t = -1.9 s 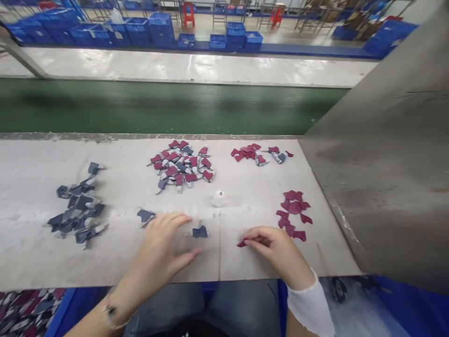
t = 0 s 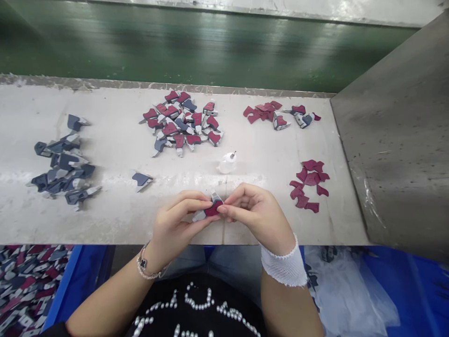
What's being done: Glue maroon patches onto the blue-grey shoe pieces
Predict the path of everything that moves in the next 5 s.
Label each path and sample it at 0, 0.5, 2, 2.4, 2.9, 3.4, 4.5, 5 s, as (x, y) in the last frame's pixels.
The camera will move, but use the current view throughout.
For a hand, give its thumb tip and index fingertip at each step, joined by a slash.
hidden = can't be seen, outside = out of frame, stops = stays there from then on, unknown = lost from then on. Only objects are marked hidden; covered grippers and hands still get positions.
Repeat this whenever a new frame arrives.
maroon patch: (213, 210) (210, 215) (215, 249) (215, 256) (209, 258) hidden (212, 253) (208, 243)
blue-grey shoe piece: (211, 206) (209, 210) (220, 238) (225, 250) (220, 253) (215, 245) (217, 245) (206, 245)
left hand: (215, 217)/(213, 206) (210, 223)/(208, 210) (218, 258)/(221, 244) (210, 257)/(223, 253) (208, 260)/(226, 244) (210, 257)/(219, 241) (208, 252)/(211, 248) (214, 260)/(205, 252)
right hand: (217, 208)/(227, 206) (219, 213)/(212, 210) (229, 242)/(228, 254) (227, 261)/(227, 260) (222, 261)/(219, 264) (217, 248)/(210, 247) (219, 252)/(215, 237) (216, 251)/(203, 245)

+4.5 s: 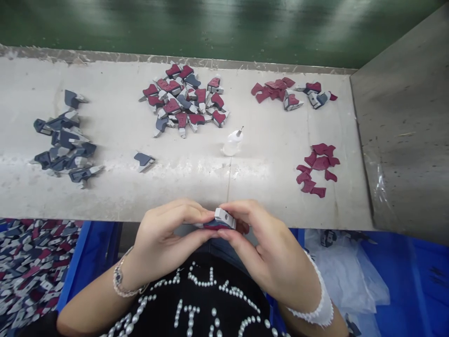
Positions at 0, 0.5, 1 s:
maroon patch: (216, 228) (211, 219) (207, 210)
blue-grey shoe piece: (221, 221) (210, 220) (207, 216)
left hand: (212, 228)/(214, 223) (218, 235)/(209, 228) (206, 217)/(213, 226)
right hand: (223, 228)/(219, 213) (220, 226)/(207, 221) (217, 203)/(211, 220)

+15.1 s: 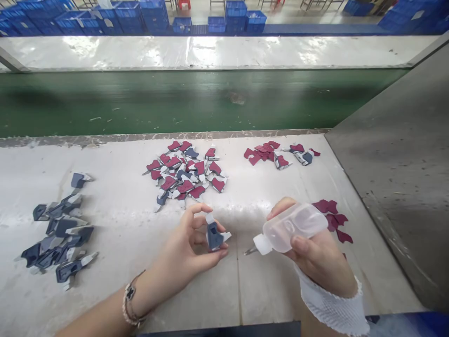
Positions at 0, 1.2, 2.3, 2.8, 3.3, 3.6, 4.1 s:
blue-grey shoe piece: (215, 236) (213, 245) (214, 242) (213, 244) (214, 241) (211, 240) (213, 243)
clear plastic glue bottle: (293, 227) (258, 268) (253, 275) (259, 277) (256, 284) (260, 292) (264, 285)
left hand: (226, 249)/(210, 214) (225, 261)/(213, 227) (217, 261)/(210, 225) (223, 259)/(212, 224) (216, 258)/(208, 222) (219, 252)/(207, 220) (223, 256)/(211, 222)
right hand: (285, 237)/(272, 222) (231, 263)/(237, 253) (224, 267)/(227, 261) (227, 270)/(234, 257) (224, 280)/(231, 271) (226, 282)/(232, 276) (230, 271)/(237, 267)

